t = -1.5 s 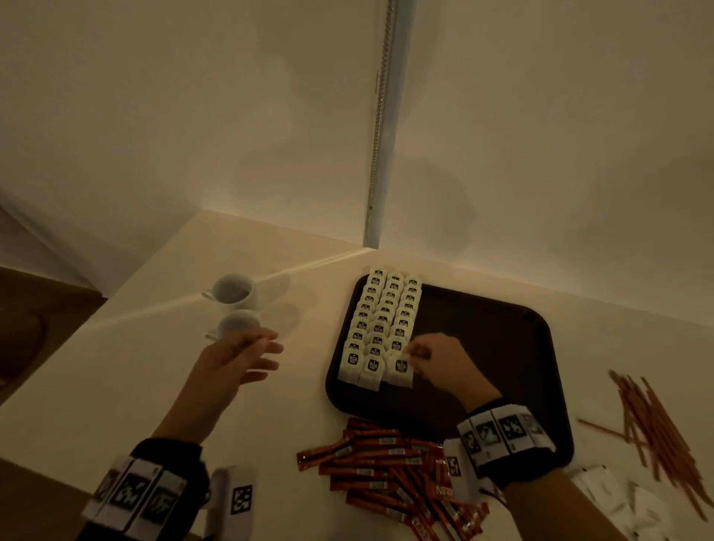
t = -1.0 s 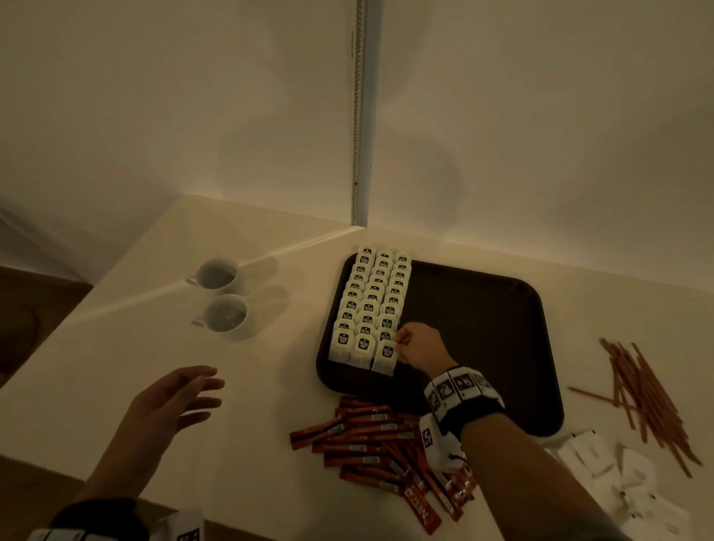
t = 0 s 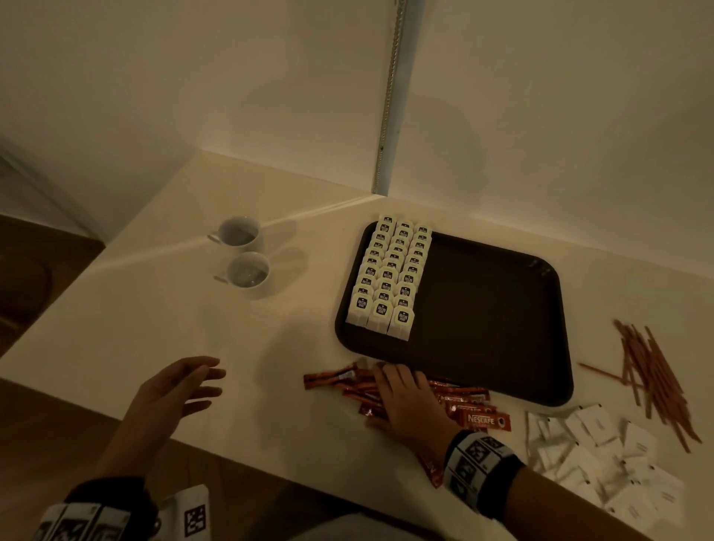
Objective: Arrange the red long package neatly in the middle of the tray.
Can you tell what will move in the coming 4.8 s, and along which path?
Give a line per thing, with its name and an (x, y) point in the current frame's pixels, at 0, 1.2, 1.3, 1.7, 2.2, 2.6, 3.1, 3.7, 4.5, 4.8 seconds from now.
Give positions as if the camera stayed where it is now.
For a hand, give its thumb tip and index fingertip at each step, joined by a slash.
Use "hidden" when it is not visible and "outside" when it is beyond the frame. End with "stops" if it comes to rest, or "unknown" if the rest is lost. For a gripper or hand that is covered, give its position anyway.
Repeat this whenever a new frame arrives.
bunch of red Nescafe sachets: (366, 393) (433, 233) (452, 235) (481, 231) (484, 243) (512, 255) (483, 281) (483, 233) (455, 198) (428, 205)
left hand: (202, 369)/(219, 364) (434, 202)/(437, 207) (453, 202)/(457, 210) (490, 235)/(508, 232) (469, 202)/(479, 207) (519, 259)/(503, 268) (500, 268)/(508, 270) (496, 258)/(485, 246) (460, 229)/(453, 225) (434, 230)/(431, 231)
right hand: (362, 420)/(377, 373) (410, 257)/(405, 244) (421, 256)/(420, 240) (455, 239)/(441, 241) (484, 220)/(454, 237) (569, 200)/(503, 189) (451, 311)/(456, 215) (498, 218)/(496, 195) (488, 251)/(484, 240) (483, 260)/(477, 246)

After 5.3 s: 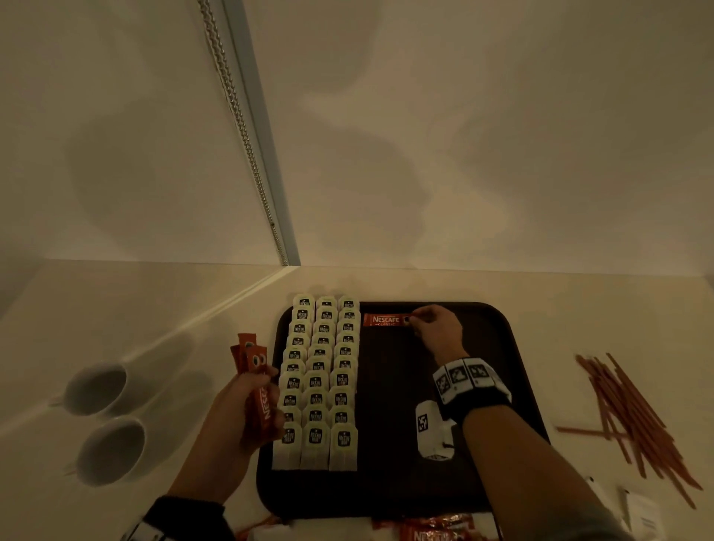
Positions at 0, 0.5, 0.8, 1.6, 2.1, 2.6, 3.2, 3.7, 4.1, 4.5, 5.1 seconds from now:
bunch of red Nescafe sachets: (258, 383) (264, 376) (302, 330) (271, 335) (277, 316) (244, 340) (241, 354) (267, 359) (295, 332) (268, 323) (262, 319)
red Nescafe sachet: hidden hidden (317, 323) (347, 343) (341, 332) (388, 325) (386, 322) (390, 324) hidden hidden hidden
red Nescafe sachet: hidden hidden hidden hidden hidden hidden hidden hidden (315, 345) (330, 335) (325, 337)
left hand: (270, 375)/(281, 374) (279, 366)/(288, 366) (325, 332)/(327, 337) (333, 358)/(302, 352) (322, 331)/(312, 320) (280, 340)/(273, 357) (269, 358)/(268, 362) (279, 354)/(297, 349) (310, 333)/(326, 334) (309, 337)/(301, 328) (299, 329)/(297, 328)
right hand: (411, 317)/(413, 314) (409, 312)/(420, 314) (336, 316)/(329, 311) (357, 337)/(357, 325) (373, 340)/(365, 327) (415, 331)/(413, 322) (408, 320)/(410, 312) (411, 317)/(418, 308) (326, 321)/(320, 308) (352, 332)/(350, 320) (349, 341)/(341, 330)

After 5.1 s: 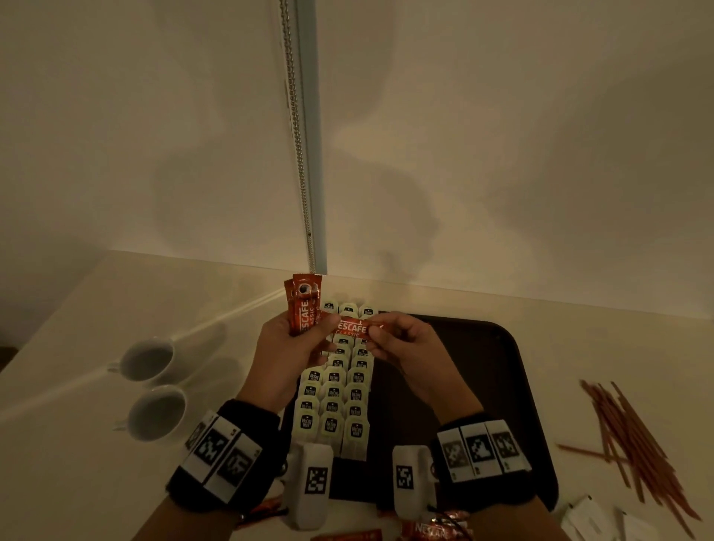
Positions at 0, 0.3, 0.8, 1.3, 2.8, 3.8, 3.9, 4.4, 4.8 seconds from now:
bunch of red Nescafe sachets: (305, 305) (300, 304) (293, 314) (294, 314) (300, 311) (289, 335) (290, 336) (308, 329) (323, 312)
red Nescafe sachet: (354, 327) (372, 312) (404, 337) (405, 333) hidden (407, 330) stops
red Nescafe sachet: hidden hidden hidden hidden (346, 335) (405, 340) (404, 338) (404, 339) hidden
left hand: (334, 316)/(332, 316) (325, 311)/(328, 313) (303, 322)/(313, 313) (303, 325)/(314, 317) (325, 332)/(325, 327) (293, 331)/(310, 333) (294, 331)/(311, 333) (312, 333)/(324, 327) (337, 322)/(341, 329)
right hand: (374, 332)/(368, 322) (401, 320)/(394, 313) (423, 343)/(424, 336) (425, 335)/(425, 329) (368, 331)/(360, 321) (424, 343)/(423, 335) (423, 341)/(422, 333) (424, 337)/(432, 329) (368, 320)/(361, 313)

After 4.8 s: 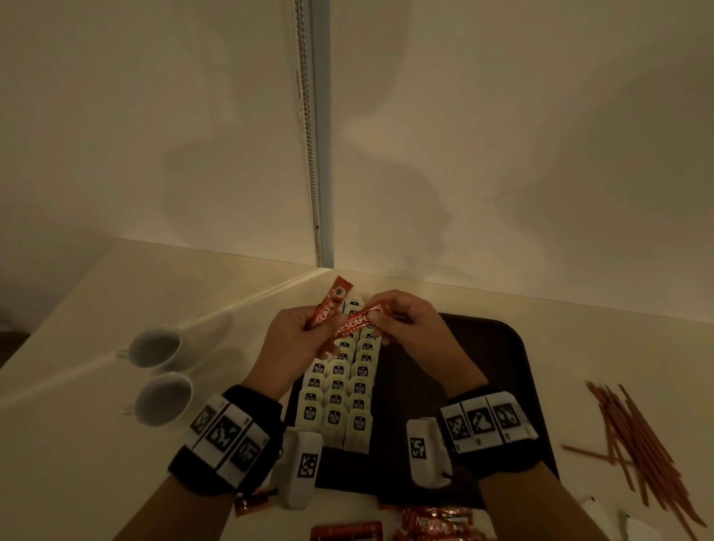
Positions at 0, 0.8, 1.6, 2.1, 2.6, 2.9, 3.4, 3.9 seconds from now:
red Nescafe sachet: (357, 321) (350, 335) (408, 343) stops
red Nescafe sachet: hidden (311, 306) (303, 328) (317, 327) (351, 331) (351, 328) (351, 323) (411, 343)
left hand: (343, 315)/(346, 322) (337, 330)/(332, 320) (298, 337)/(303, 332) (307, 341)/(312, 341) (342, 332)/(344, 320) (345, 322)/(349, 314) (339, 319)/(337, 307) (261, 442)/(265, 436)
right hand: (374, 313)/(367, 307) (367, 336)/(358, 325) (429, 345)/(424, 338) (430, 339)/(431, 333) (374, 324)/(366, 310) (361, 337)/(355, 323) (375, 328)/(366, 319) (431, 348)/(432, 344)

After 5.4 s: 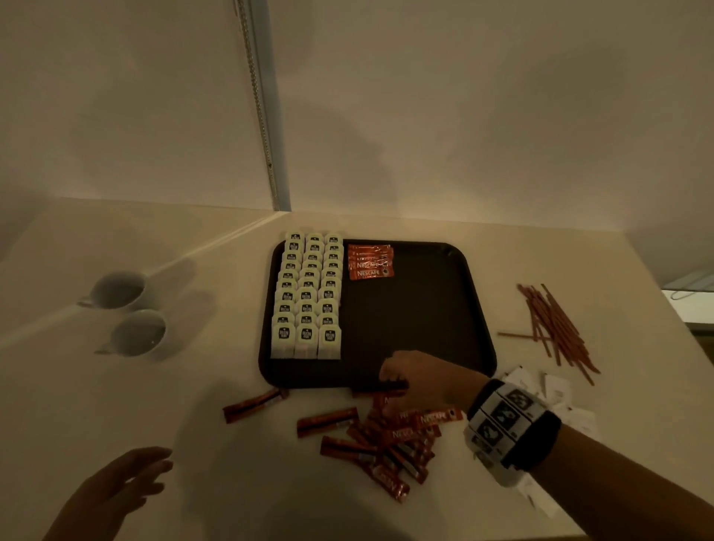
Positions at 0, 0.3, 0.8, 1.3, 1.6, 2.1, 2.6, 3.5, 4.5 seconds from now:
bunch of red Nescafe sachets: (407, 425) (403, 417) (394, 412) (365, 322) (306, 254) (297, 243) (305, 238) (299, 231) (251, 266)
red Nescafe sachet: hidden hidden hidden hidden hidden (360, 253) (360, 228) (352, 218) (370, 277)
left hand: (156, 467)/(168, 460) (140, 503)/(154, 498) (124, 513)/(139, 506) (248, 390)/(250, 374) (329, 258)/(350, 256) (330, 235)/(324, 246) (338, 236)/(335, 239) (340, 227)/(339, 223) (279, 250)/(276, 251)
right hand: (381, 407)/(381, 382) (398, 476)/(412, 391) (395, 430)/(396, 406) (371, 351)/(364, 345) (312, 287)/(301, 278) (380, 243)/(368, 228) (376, 224)/(381, 216) (370, 217)/(369, 211) (387, 280)/(385, 273)

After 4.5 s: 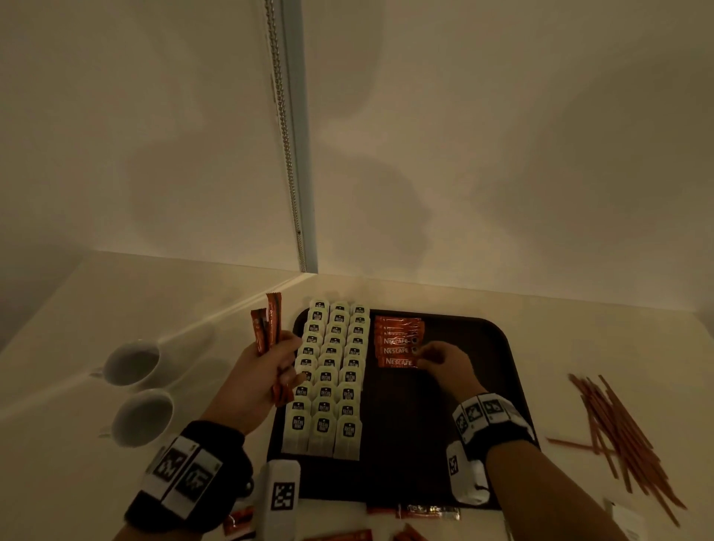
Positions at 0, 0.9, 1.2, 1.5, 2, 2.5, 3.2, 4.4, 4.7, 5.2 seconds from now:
bunch of red Nescafe sachets: (270, 338) (300, 345) (320, 335) (296, 315) (298, 311) (283, 310) (262, 340) (314, 317) (310, 325) (308, 327)
red Nescafe sachet: hidden hidden (337, 338) (348, 335) (344, 328) (343, 327) (396, 360) (389, 367) stops
red Nescafe sachet: hidden hidden hidden hidden hidden hidden hidden (336, 352) (366, 325) (378, 329)
left hand: (298, 340)/(295, 342) (318, 341)/(323, 338) (349, 353)/(338, 333) (330, 325)/(326, 321) (335, 322)/(330, 317) (320, 316)/(318, 316) (290, 333)/(285, 349) (338, 321)/(335, 332) (345, 336)/(341, 329) (343, 331)/(341, 329)
right hand: (417, 363)/(415, 355) (408, 337)/(415, 331) (344, 322)/(344, 319) (358, 337)/(354, 322) (360, 330)/(354, 312) (371, 327)/(364, 317) (417, 360)/(415, 353) (349, 325)/(349, 332) (374, 329)/(377, 306) (373, 309)/(378, 301)

